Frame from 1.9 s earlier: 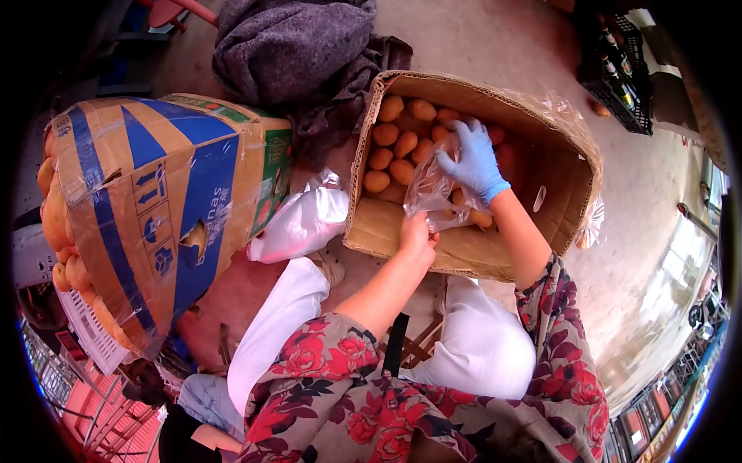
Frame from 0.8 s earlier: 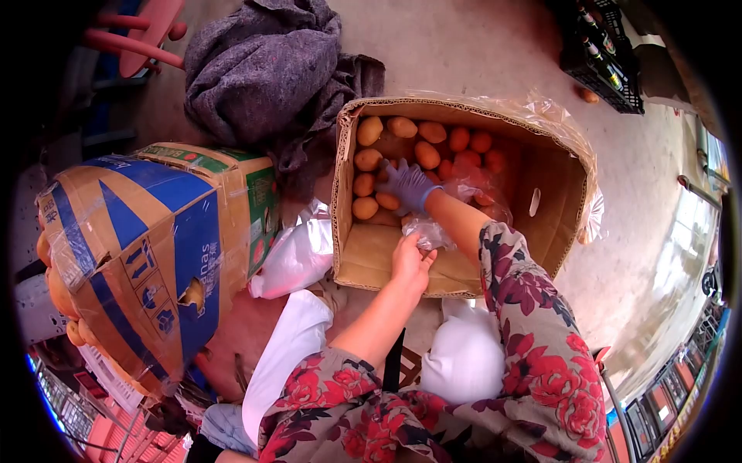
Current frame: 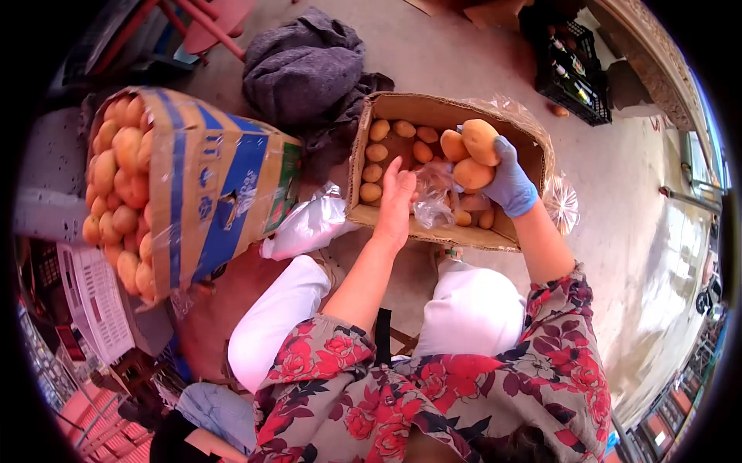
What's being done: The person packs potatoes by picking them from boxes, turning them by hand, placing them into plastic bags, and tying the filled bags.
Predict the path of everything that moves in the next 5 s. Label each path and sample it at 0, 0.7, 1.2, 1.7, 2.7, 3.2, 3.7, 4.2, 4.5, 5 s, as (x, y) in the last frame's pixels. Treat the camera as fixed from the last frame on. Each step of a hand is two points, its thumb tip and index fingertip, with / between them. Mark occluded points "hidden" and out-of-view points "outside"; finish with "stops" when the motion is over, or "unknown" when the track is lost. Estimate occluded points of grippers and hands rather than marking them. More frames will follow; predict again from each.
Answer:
clear plastic bag: (436, 194) (436, 194) (436, 194) (436, 194) (436, 194) (439, 196) (417, 183) (421, 186) (436, 182) (424, 185)
first handful of three potatoes: (471, 153) (407, 356) (446, 392) (445, 403) (541, 374) (508, 200) (439, 182) (439, 181) (421, 179) hidden
second handful of three potatoes: (376, 152) (376, 152) (376, 152) (376, 152) (376, 152) (376, 152) (376, 152) (376, 152) (376, 152) (382, 137)
left hand: (410, 174)/(399, 160) (394, 336)/(393, 312) (411, 383)/(383, 358) (401, 404)/(388, 385) (362, 337)/(372, 332) (432, 194)/(411, 201) (391, 167)/(393, 166) (387, 168)/(389, 166) (397, 180)/(399, 179) (393, 172)/(394, 170)
right hand: (496, 133)/(457, 129) (416, 397)/(396, 350) (507, 396)/(436, 361) (500, 390)/(433, 367) (617, 330)/(546, 338) (528, 174)/(503, 182) (446, 160)/(432, 171) (432, 176)/(440, 166) (426, 171)/(423, 167) (373, 151)/(373, 120)

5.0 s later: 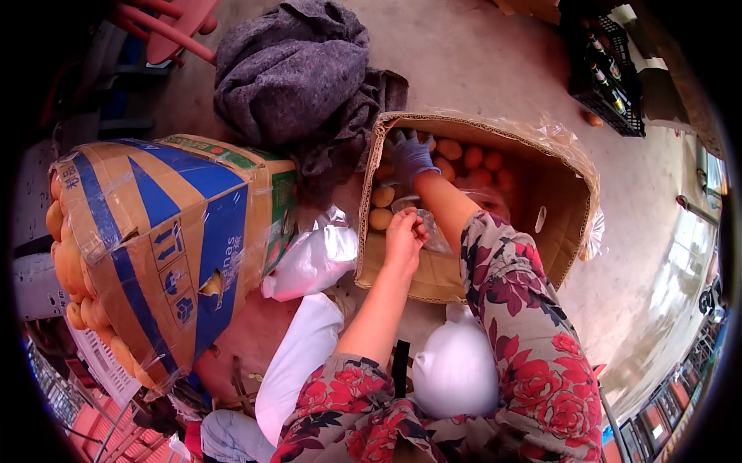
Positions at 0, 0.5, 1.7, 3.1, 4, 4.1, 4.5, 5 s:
clear plastic bag: (446, 220) (460, 214) (473, 213) (447, 229) (429, 281) stops
second handful of three potatoes: (394, 153) (398, 167) (388, 195) (414, 195) (444, 442) (436, 441) (451, 400) (395, 383)
left hand: (412, 213)/(413, 209) (417, 211)/(418, 208) (414, 213)/(412, 209) (406, 214)/(402, 207) outside outside outside (372, 430)/(332, 375)
right hand: (385, 176)/(383, 136) (389, 192)/(387, 163) (387, 195)/(389, 190) (398, 186)/(409, 189) outside outside (557, 434)/outside outside

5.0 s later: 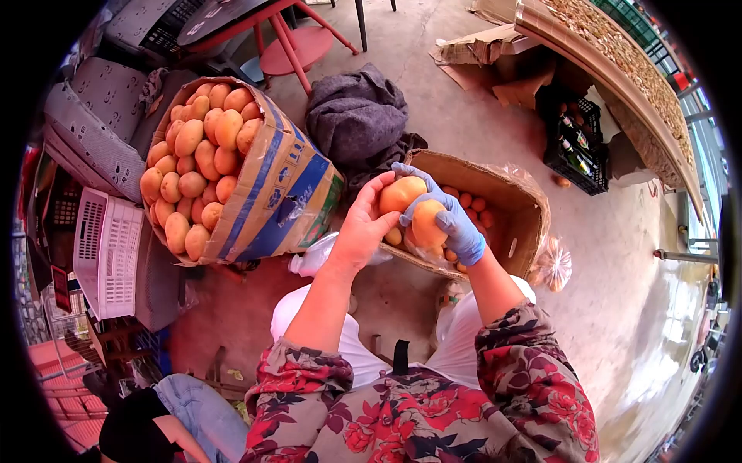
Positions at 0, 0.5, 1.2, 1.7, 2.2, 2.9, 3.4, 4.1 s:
clear plastic bag: (431, 252) (431, 252) (431, 252) (431, 252) (445, 236) (445, 228) (448, 227) (467, 222)
second handful of three potatoes: (413, 207) (438, 193) (434, 195) (511, 168) (455, 246) (467, 242) hidden hidden
left hand: (403, 212)/(394, 175) (415, 218)/(407, 194) (428, 219)/(423, 203) (429, 189)/(431, 186) (420, 233)/(405, 216) (416, 203)/(415, 204) (411, 208)/(412, 209) (424, 234)/(427, 229)
right hand: (442, 217)/(409, 212) (473, 171)/(436, 174) (472, 170)/(424, 177) (551, 151)/(508, 146) (455, 226)/(445, 241) (471, 246)/(478, 240) (486, 214)/(506, 199) (506, 200)/(500, 204)

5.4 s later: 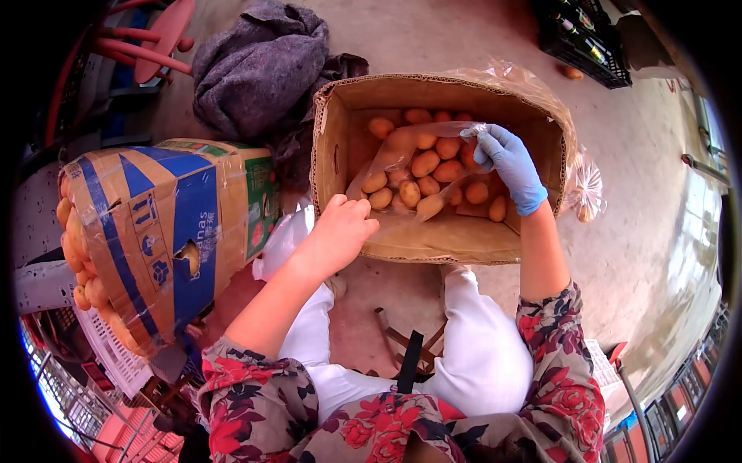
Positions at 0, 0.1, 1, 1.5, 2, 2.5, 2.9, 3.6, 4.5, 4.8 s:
clear plastic bag: (417, 169) (417, 170) (417, 178) (397, 177) (387, 176) (402, 189) (426, 198) (433, 181) (420, 182) (421, 179)
third handful of three potatoes: (399, 127) (399, 127) (399, 127) (387, 125) (373, 137) (410, 151) (425, 181) (403, 199) hidden hidden
left hand: (361, 231)/(366, 232) (360, 228)/(366, 229) (392, 263)/(397, 261) (388, 255)/(394, 252) (382, 245)/(386, 241) (390, 234)/(392, 228) (385, 218)/(385, 207) (375, 230)/(382, 233) (346, 213)/(358, 214) (385, 266)/(392, 269)
right hand: (480, 133)/(468, 138) (477, 136)/(466, 141) (452, 121)/(465, 115) (369, 136)/(391, 110) (369, 152)/(365, 126) (423, 121)/(391, 135) (458, 142)/(411, 153) (406, 215)/(405, 194) (460, 128)/(450, 134) (438, 178)/(428, 182)

